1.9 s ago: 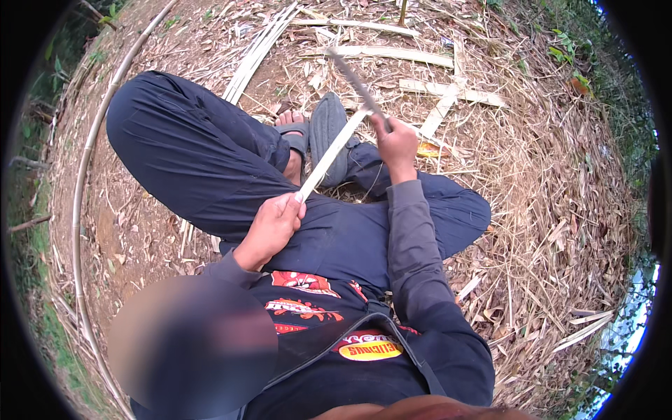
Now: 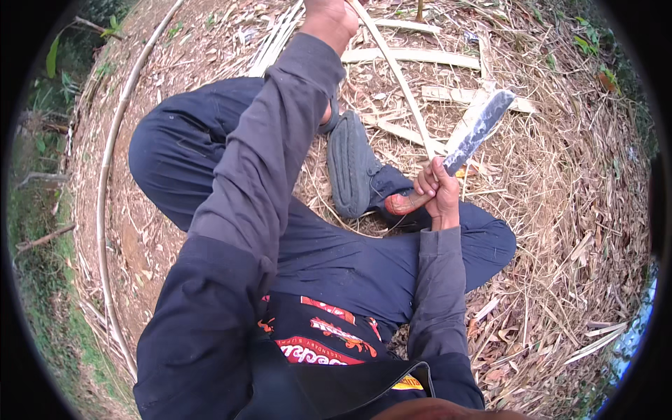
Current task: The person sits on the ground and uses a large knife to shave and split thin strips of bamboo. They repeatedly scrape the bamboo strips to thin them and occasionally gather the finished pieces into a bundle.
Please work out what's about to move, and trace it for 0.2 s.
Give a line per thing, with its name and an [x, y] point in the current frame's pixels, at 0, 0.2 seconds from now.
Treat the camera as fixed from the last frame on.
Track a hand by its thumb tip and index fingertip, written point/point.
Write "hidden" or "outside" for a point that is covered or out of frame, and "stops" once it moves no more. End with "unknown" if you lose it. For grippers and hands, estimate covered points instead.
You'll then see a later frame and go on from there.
large knife with wooden handle: [462, 153] [475, 157]
thin pale bamboo strip: [400, 77] [422, 63]
right hand: [437, 159]/[434, 173] [451, 160]/[446, 171]

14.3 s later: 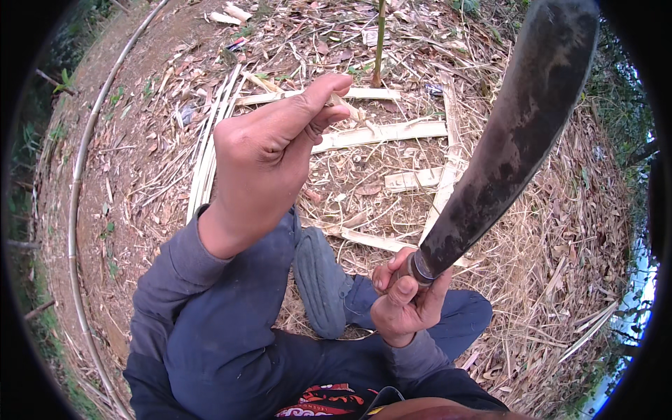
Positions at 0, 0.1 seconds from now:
large knife with wooden handle: [502, 163] [362, 164]
right hand: [382, 261]/[414, 225] [371, 246]/[395, 214]

